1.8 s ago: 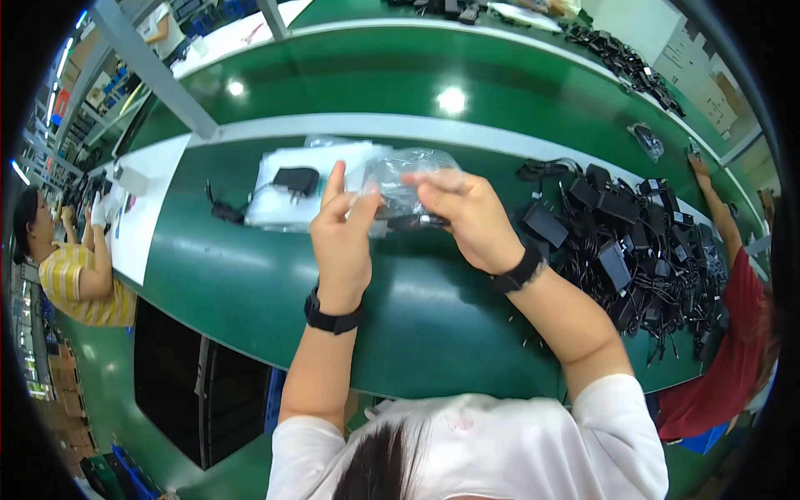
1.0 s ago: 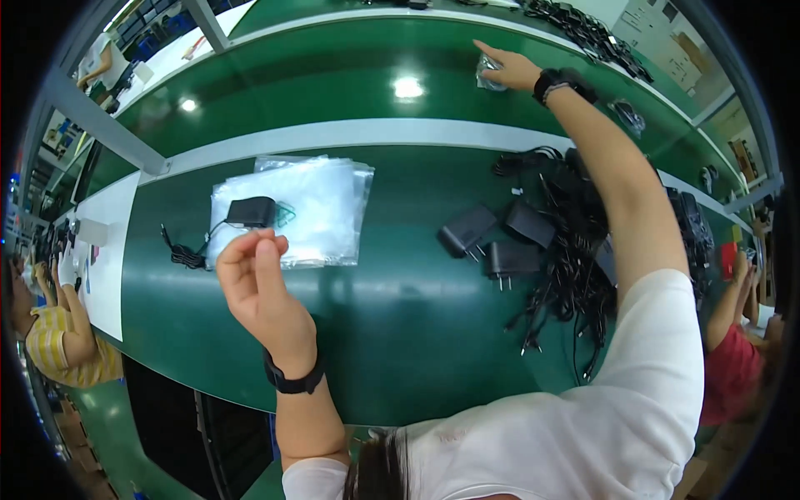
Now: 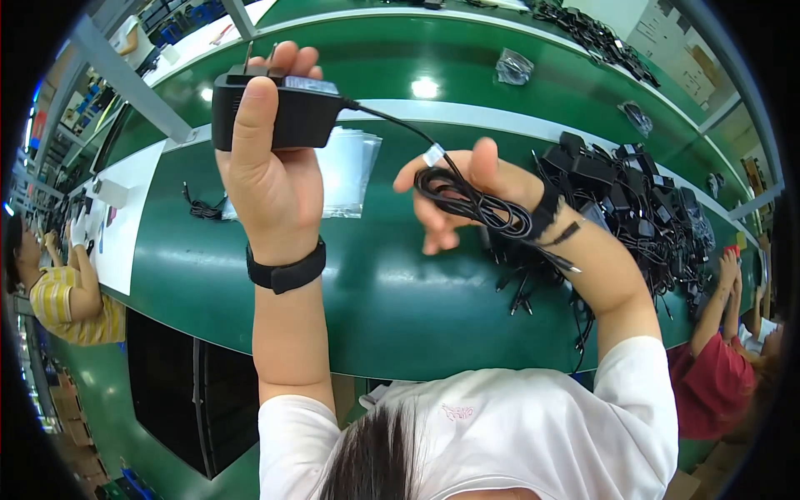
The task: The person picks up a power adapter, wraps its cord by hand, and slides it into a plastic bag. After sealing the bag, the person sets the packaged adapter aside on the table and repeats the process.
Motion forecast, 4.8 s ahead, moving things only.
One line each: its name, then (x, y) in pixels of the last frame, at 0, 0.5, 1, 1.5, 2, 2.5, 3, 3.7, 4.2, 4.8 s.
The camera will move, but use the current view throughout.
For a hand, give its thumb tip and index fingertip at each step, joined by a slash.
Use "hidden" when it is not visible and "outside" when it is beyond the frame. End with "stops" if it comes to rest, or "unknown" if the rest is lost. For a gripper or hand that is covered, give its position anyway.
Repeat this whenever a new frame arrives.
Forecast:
black power adapter with cord: (278, 112) (377, 180) (358, 180) (316, 188) (362, 195) (354, 190) (474, 102) (516, 107) (446, 136) (403, 206)
clear plastic bag: hidden hidden hidden hidden hidden hidden (323, 164) (302, 173) (402, 182) (398, 209)
left hand: (234, 90)/(260, 60) (406, 167)/(380, 146) (393, 174)/(358, 159) (373, 182)/(315, 168) (397, 188)/(356, 174) (395, 185)/(356, 171) (361, 173)/(334, 163) (289, 153)/(279, 172) (414, 195)/(378, 213) (388, 157)/(385, 177)
right hand: (479, 148)/(396, 186) (438, 142)/(418, 122) (404, 187)/(393, 147) (411, 182)/(398, 197) (410, 187)/(391, 176) (400, 203)/(388, 171) (495, 107)/(486, 87) (462, 115)/(460, 95) (465, 134)/(450, 133) (425, 221)/(413, 176)

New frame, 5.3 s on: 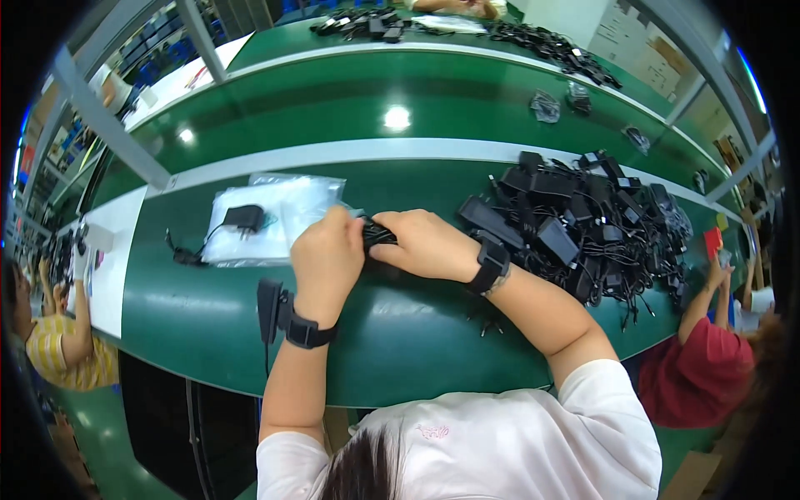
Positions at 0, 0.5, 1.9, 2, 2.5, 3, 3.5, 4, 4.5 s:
black power adapter with cord: (376, 234) (364, 189) (326, 194) (324, 198) (318, 224) (316, 222) (290, 225) (287, 230) (319, 227)
clear plastic bag: (354, 219) (321, 166) (340, 199) (339, 200) (335, 228) (340, 224) (309, 211) (304, 193) (326, 192)
left hand: (361, 223)/(350, 230) (378, 212)/(371, 210) (337, 201)/(341, 190) (333, 207)/(338, 196) (343, 227)/(338, 209) (349, 237)/(340, 206) (317, 223)/(311, 208) (290, 223)/(297, 206) (343, 225)/(335, 202)
right hand: (381, 250)/(383, 226) (385, 197)/(374, 186) (345, 204)/(345, 174) (345, 208)/(347, 175) (353, 238)/(341, 203) (351, 223)/(354, 213) (364, 191)/(362, 169) (375, 189)/(379, 166) (345, 187)/(335, 188)

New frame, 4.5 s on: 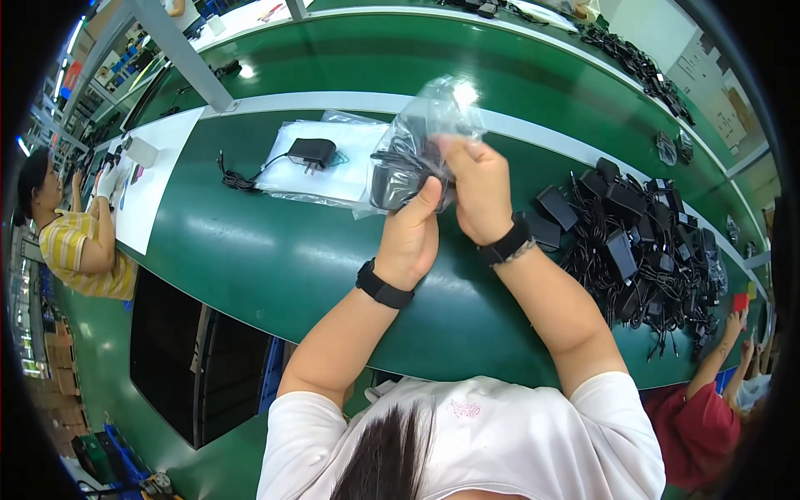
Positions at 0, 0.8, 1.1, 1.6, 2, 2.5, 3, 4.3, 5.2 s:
black power adapter with cord: (405, 177) (452, 176) (453, 211) (436, 205) (457, 220) (432, 191) (436, 188) (528, 69) (585, 96)
clear plastic bag: (422, 144) (453, 158) (454, 176) (435, 177) (454, 181) (437, 161) (433, 169) (528, 67) (585, 96)
left hand: (433, 181)/(426, 156) (416, 166)/(409, 155) (429, 162)/(415, 161) (387, 121)/(374, 119) (437, 154)/(420, 128) (431, 172)/(416, 192) (416, 159)/(422, 153) (379, 173)/(376, 180) (437, 174)/(433, 162)
right hand: (444, 143)/(430, 142) (473, 135)/(459, 132) (466, 157)/(461, 163) (458, 168)/(455, 174) (483, 141)/(474, 163) (458, 160)/(435, 172) (459, 164)/(445, 175) (520, 86)/(517, 57) (700, 135)/(682, 77)

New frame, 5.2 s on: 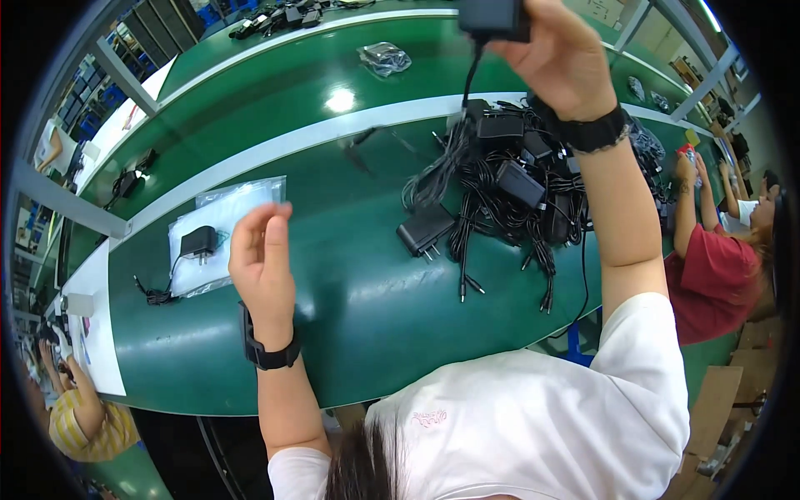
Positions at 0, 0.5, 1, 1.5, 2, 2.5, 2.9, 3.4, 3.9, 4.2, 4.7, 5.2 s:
black power adapter with cord: (492, 18) (179, 204) (176, 242) (249, 237) (257, 236) (254, 235) (261, 247) (238, 249) (244, 252) (246, 252) (238, 246) (258, 243)
left hand: (276, 217)/(273, 206) (154, 195)/(170, 164) (162, 232)/(160, 210) (263, 237)/(229, 198) (273, 235)/(239, 196) (273, 223)/(257, 199) (277, 232)/(249, 211) (243, 229)/(232, 208) (228, 240)/(226, 213) (241, 242)/(229, 212) (265, 235)/(237, 209) (272, 226)/(264, 200)
right hand: (511, 12)/outside (306, 253)/(285, 139) (321, 200)/(304, 197) (337, 150)/(324, 155) (307, 182)/(299, 173) (303, 208)/(294, 190) (311, 243)/(287, 205) (329, 242)/(313, 234) (314, 241)/(310, 221) (312, 235)/(308, 212) (311, 219)/(302, 199) (310, 234)/(280, 155)

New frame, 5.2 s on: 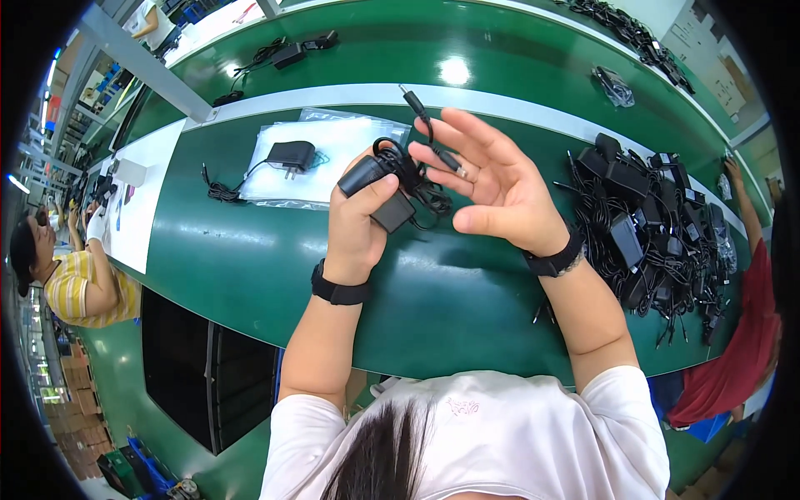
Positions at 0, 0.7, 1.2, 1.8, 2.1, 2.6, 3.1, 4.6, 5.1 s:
black power adapter with cord: (379, 190) (355, 183) (302, 182) (378, 181) (373, 182) (392, 183) (277, 196) (436, 146) (524, 81)
clear plastic bag: hidden hidden hidden hidden hidden hidden hidden (306, 175) (344, 162)
left hand: (397, 177)/(392, 146) (328, 164)/(352, 139) (273, 166)/(299, 142) (374, 163)/(375, 155) (372, 163)/(378, 155) (424, 189)/(396, 165) (327, 173)/(266, 171) (410, 157)/(401, 124) (325, 144)/(319, 153)
right hand: (454, 209)/(445, 113) (497, 123)/(477, 108) (463, 224)/(435, 224) (443, 181)/(428, 144) (440, 192)/(420, 147) (433, 220)/(425, 131) (454, 192)/(430, 170) (464, 165)/(478, 117) (569, 95)/(548, 71)

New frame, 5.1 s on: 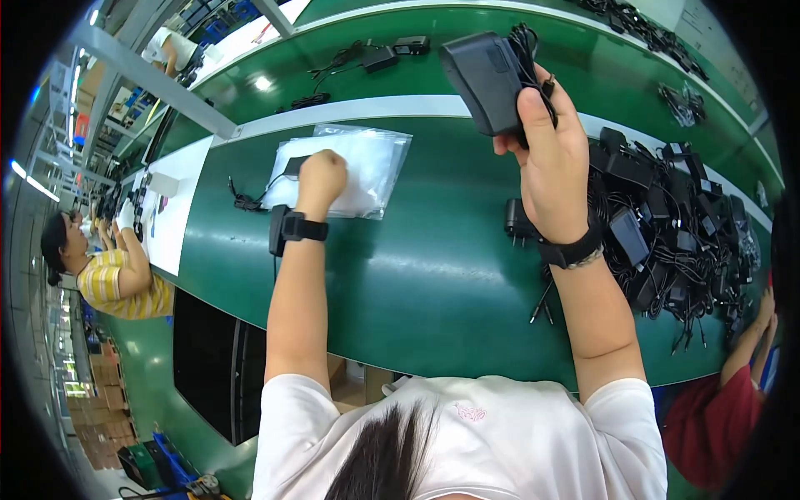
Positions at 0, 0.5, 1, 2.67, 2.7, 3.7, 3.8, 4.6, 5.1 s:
black power adapter with cord: (490, 82) (448, 122) (424, 164) (376, 155) (377, 148) (364, 178) (357, 180) (372, 169) (369, 162)
clear plastic bag: (356, 171) (418, 162) (406, 197) (357, 153) (360, 147) (358, 178) (355, 182) (374, 176) (376, 168)
left hand: (338, 156)/(334, 164) (438, 188)/(411, 200) (393, 165)/(386, 179) (437, 188)/(426, 187) (436, 187)/(424, 187) (305, 140)/(266, 127) (307, 149)/(319, 132) (357, 180)/(353, 168) (378, 166)/(378, 149)
right hand: (530, 89)/(518, 68) (488, 117)/(464, 125) (439, 176)/(450, 133) (397, 146)/(403, 144) (399, 144)/(407, 139) (384, 181)/(389, 128) (377, 187)/(383, 142) (390, 188)/(402, 140) (394, 183)/(401, 136)

